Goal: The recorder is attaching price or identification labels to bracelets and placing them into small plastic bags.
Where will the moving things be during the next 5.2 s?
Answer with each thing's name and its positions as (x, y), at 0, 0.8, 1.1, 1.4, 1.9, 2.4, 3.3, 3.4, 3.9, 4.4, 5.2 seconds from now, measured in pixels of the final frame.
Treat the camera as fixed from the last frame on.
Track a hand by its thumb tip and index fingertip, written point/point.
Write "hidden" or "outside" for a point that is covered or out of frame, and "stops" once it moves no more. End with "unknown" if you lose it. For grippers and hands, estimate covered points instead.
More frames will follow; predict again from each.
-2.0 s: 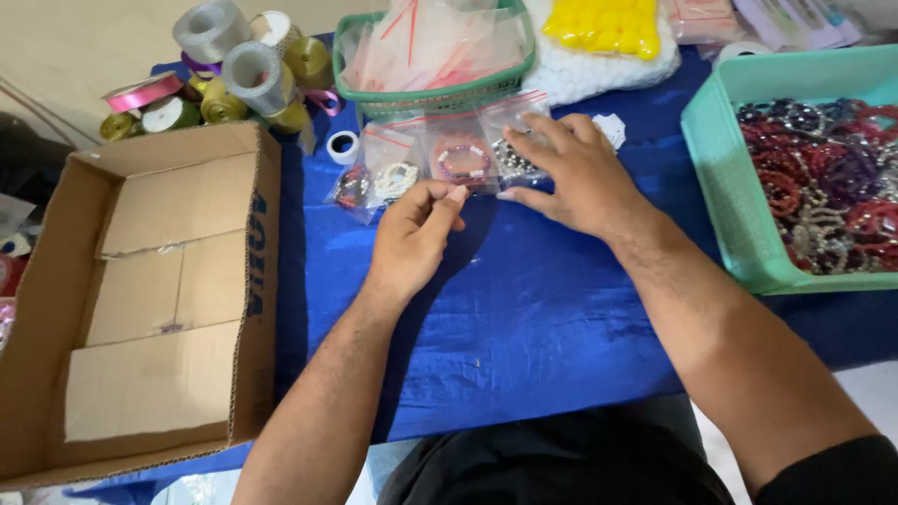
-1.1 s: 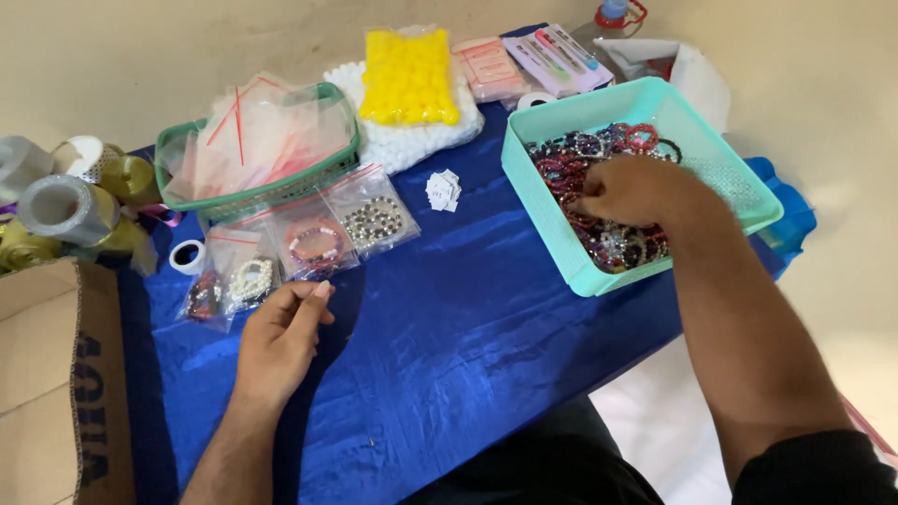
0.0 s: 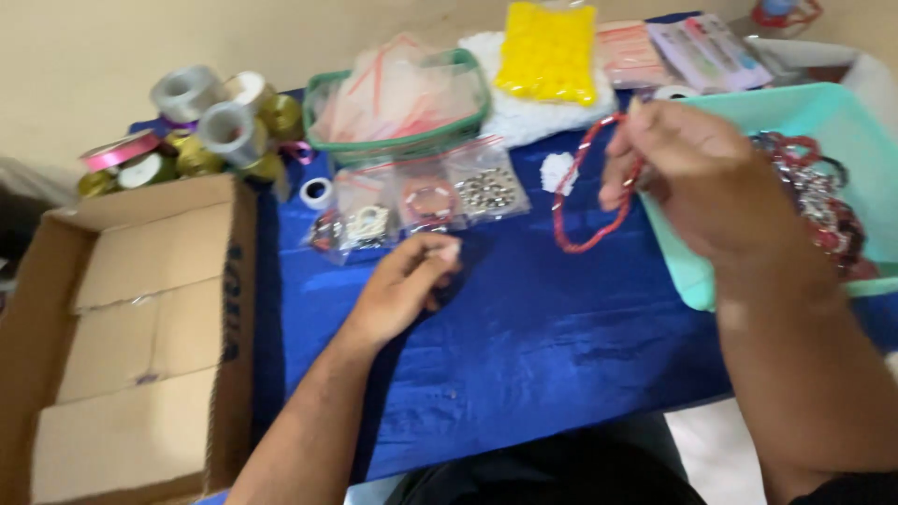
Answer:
red bead bracelet: (595, 185) (460, 229) (448, 236) (451, 264) (462, 272) (455, 269) (459, 299) stops
left hand: (447, 255)/(456, 247) (437, 260)/(434, 246) (442, 268)/(447, 248) (445, 263)/(442, 244) (446, 260)/(447, 262) (444, 269)/(435, 271) (445, 293)/(436, 296) (445, 295)/(436, 299) (446, 300)/(438, 304) (443, 290)/(434, 293) (442, 269)/(429, 276)
right hand: (643, 116)/(620, 148) (481, 229)/(457, 188) (473, 232)/(452, 222) (465, 245)/(457, 255) (467, 251)/(463, 269) (462, 269)/(460, 258) (466, 317)/(460, 274) (467, 323)/(455, 283) (469, 322)/(456, 285) (469, 327)/(456, 285) (469, 302)/(456, 277)

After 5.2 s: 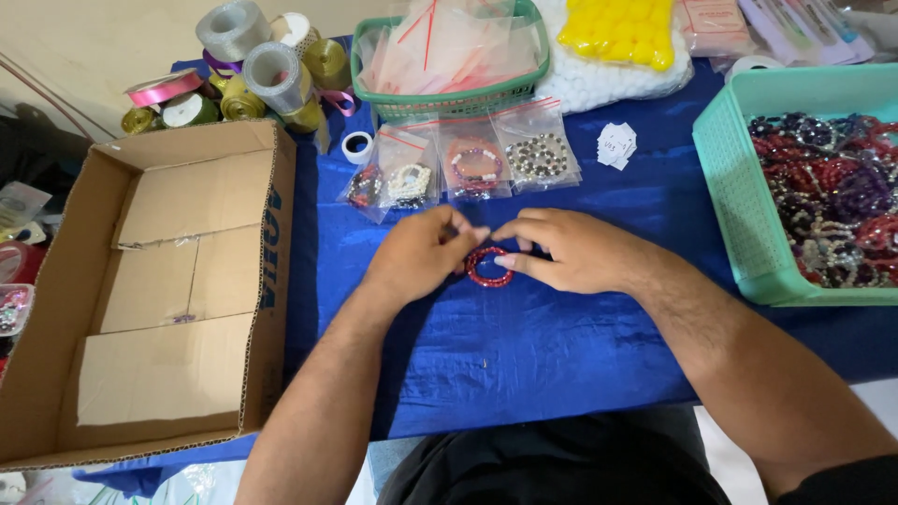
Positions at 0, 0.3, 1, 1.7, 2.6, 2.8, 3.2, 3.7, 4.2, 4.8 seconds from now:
red bead bracelet: (490, 267) (495, 267) (495, 267) (495, 267) (495, 267) (495, 267) (495, 267) (495, 267) (524, 212) (511, 231)
small clear zip bag: hidden hidden (459, 60) (530, 141) (483, 259) (475, 258) (479, 272) (468, 249) (466, 251) (480, 257)
left hand: (483, 234)/(467, 241) (467, 128)/(448, 136) (460, 76)/(455, 76) (498, 111)/(514, 120) (497, 247)/(494, 218) (494, 240)/(493, 208) (498, 237)/(497, 230) (472, 203)/(469, 211) (477, 211)/(470, 206) (491, 226)/(490, 211)
right hand: (508, 271)/(495, 245) (507, 263)/(501, 239) (501, 260)/(503, 238) (564, 155)/(534, 163) (515, 217)/(513, 248) (510, 224)/(515, 244) (506, 236)/(522, 244) (499, 294)/(502, 246) (521, 219)/(529, 209) (521, 220)/(512, 218)

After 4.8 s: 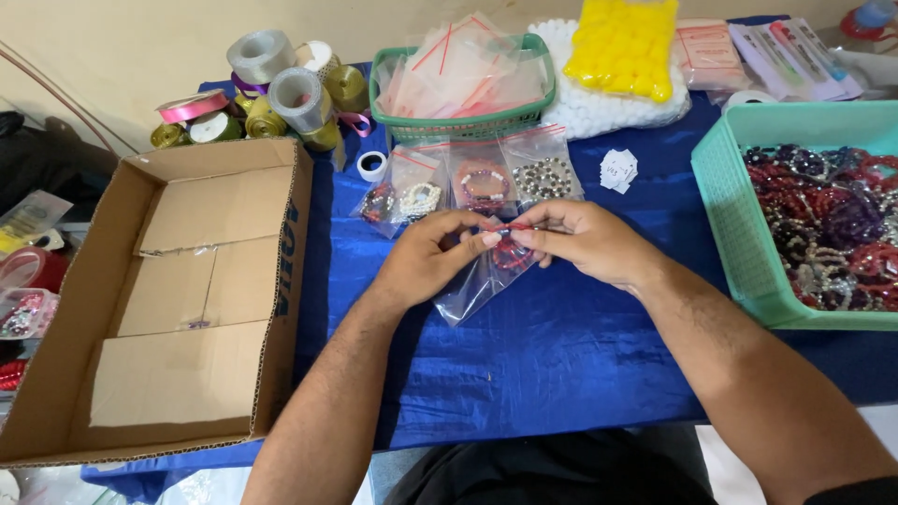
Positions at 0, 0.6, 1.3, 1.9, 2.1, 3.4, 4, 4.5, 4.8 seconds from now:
red bead bracelet: (512, 248) (511, 251) (510, 258) (501, 273) (501, 273) (519, 293) (514, 300) (516, 306) (505, 302)
small clear zip bag: (481, 272) (494, 271) (505, 251) (506, 250) (505, 250) (524, 273) (521, 283) (521, 288) (511, 279)
left hand: (492, 242)/(492, 228) (496, 238)/(497, 226) (490, 232)/(488, 213) (483, 217)/(499, 221) (482, 220)/(498, 223) (493, 232)/(511, 240) (500, 246)/(507, 247) (494, 253)/(492, 258) (486, 243)/(487, 249)
right hand: (522, 238)/(513, 236) (526, 231)/(516, 210) (531, 224)/(526, 210) (535, 214)/(528, 210) (533, 215)/(526, 212) (519, 236)/(519, 236) (515, 247)/(513, 246) (517, 250)/(520, 250) (531, 242)/(535, 246)

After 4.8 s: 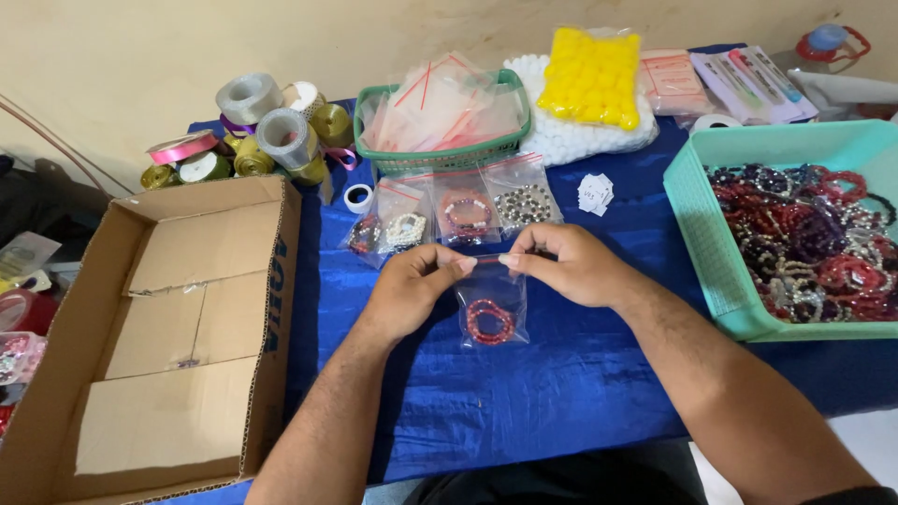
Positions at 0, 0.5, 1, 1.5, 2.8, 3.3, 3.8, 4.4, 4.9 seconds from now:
red bead bracelet: (488, 323) (474, 297) (528, 206) (517, 199) stops
small clear zip bag: (492, 300) (474, 274) (526, 191) (516, 186) stops
left hand: (467, 266)/(469, 271) (436, 234)/(447, 238) (431, 231)/(424, 207) (446, 236)/(440, 222) (448, 240)/(448, 238) (449, 240)/(449, 238) (449, 239)/(449, 237) (450, 241)/(440, 223) (452, 244)/(444, 229)
right hand: (510, 263)/(515, 267) (496, 288)/(487, 273) (539, 209)/(530, 199) (524, 229)/(517, 185) (515, 234)/(516, 204) (522, 218)/(519, 200) (521, 221)/(520, 201) (511, 240)/(518, 193) (504, 238)/(513, 176)

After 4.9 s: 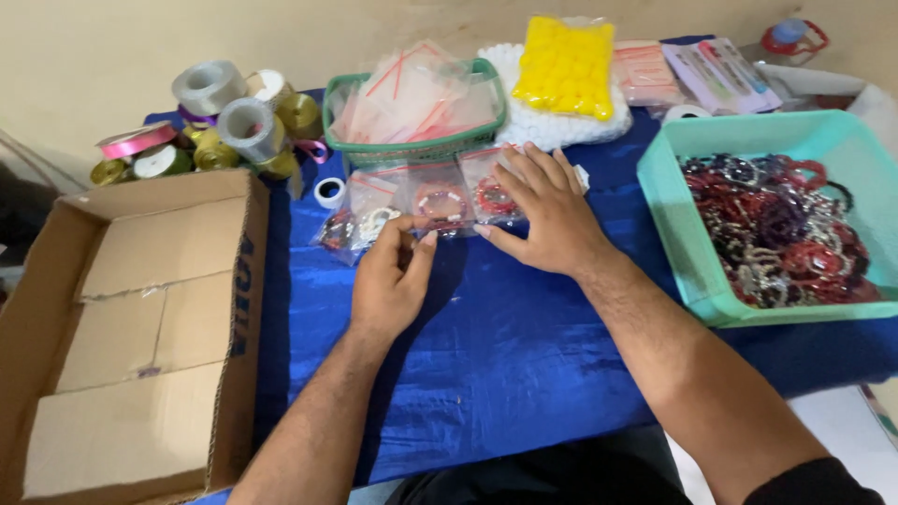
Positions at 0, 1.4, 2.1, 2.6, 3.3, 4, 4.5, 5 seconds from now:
bunch of white paper labels: (579, 178) (572, 178) (571, 177) (573, 179) (576, 165) (469, 261) (473, 259) (477, 257)
left hand: (433, 240)/(424, 225) (472, 270)/(463, 267) (474, 271)/(463, 268) (475, 271)/(464, 267) (470, 265)/(465, 262) (453, 253)/(462, 265) (460, 258)/(465, 269) (460, 264)/(472, 268)
right hand: (486, 233)/(495, 169) (568, 186)/(578, 175) (567, 188)/(579, 180) (564, 189)/(584, 165) (574, 167)/(590, 150) (492, 257)/(486, 243) (490, 280)/(485, 258) (488, 276)/(487, 256)

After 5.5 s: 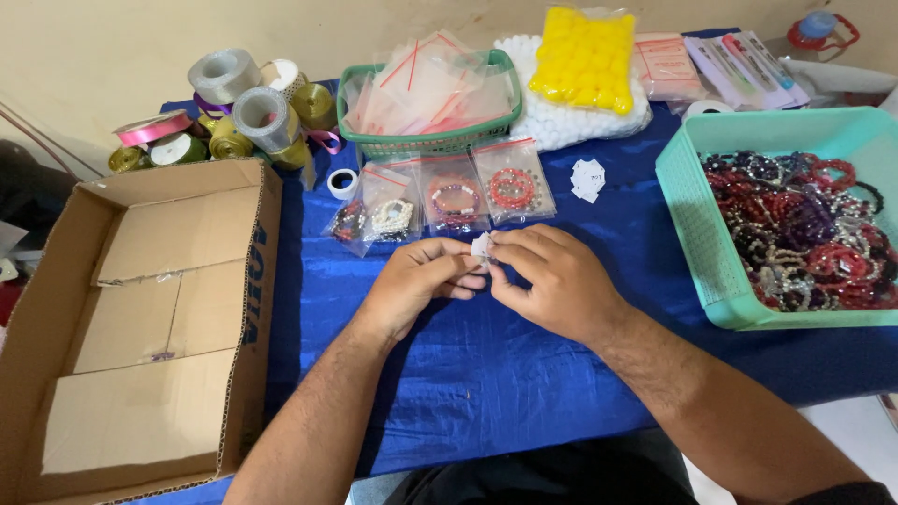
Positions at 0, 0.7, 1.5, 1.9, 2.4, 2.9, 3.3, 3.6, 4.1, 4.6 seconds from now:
right hand: (494, 273)/(492, 251) (495, 279)/(495, 263) (497, 279)/(499, 267) (505, 256)/(502, 238) (496, 269)/(492, 240) stops

